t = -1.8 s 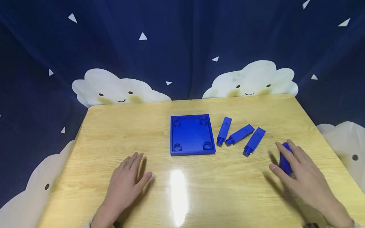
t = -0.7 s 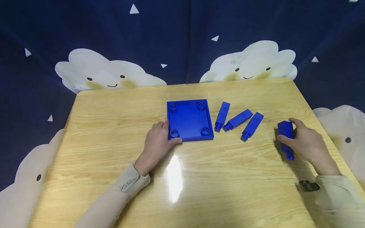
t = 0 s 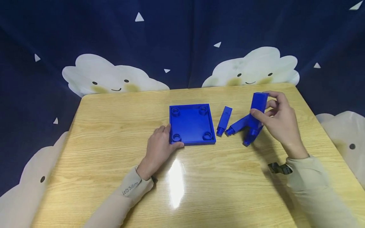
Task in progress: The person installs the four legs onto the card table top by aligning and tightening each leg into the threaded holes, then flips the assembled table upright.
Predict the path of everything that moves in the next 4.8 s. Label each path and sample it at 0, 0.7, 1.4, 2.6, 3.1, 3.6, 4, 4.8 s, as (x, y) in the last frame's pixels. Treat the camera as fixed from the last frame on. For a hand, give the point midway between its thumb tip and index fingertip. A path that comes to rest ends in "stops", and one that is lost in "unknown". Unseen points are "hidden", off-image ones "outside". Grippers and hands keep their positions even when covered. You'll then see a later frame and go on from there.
blue plastic table leg: (258, 110) (197, 93) (177, 98) (175, 101) stops
right hand: (260, 102) (199, 91) (178, 96) (173, 98) stops

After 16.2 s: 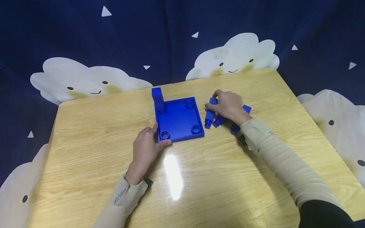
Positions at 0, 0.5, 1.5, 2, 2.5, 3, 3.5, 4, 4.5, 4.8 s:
blue plastic table leg: (210, 113) (211, 113) (203, 90) (196, 87) (191, 92) stops
right hand: (212, 102) (210, 103) (205, 77) (199, 77) (192, 84) (192, 86) (190, 87) (190, 88) (190, 88) (193, 87)

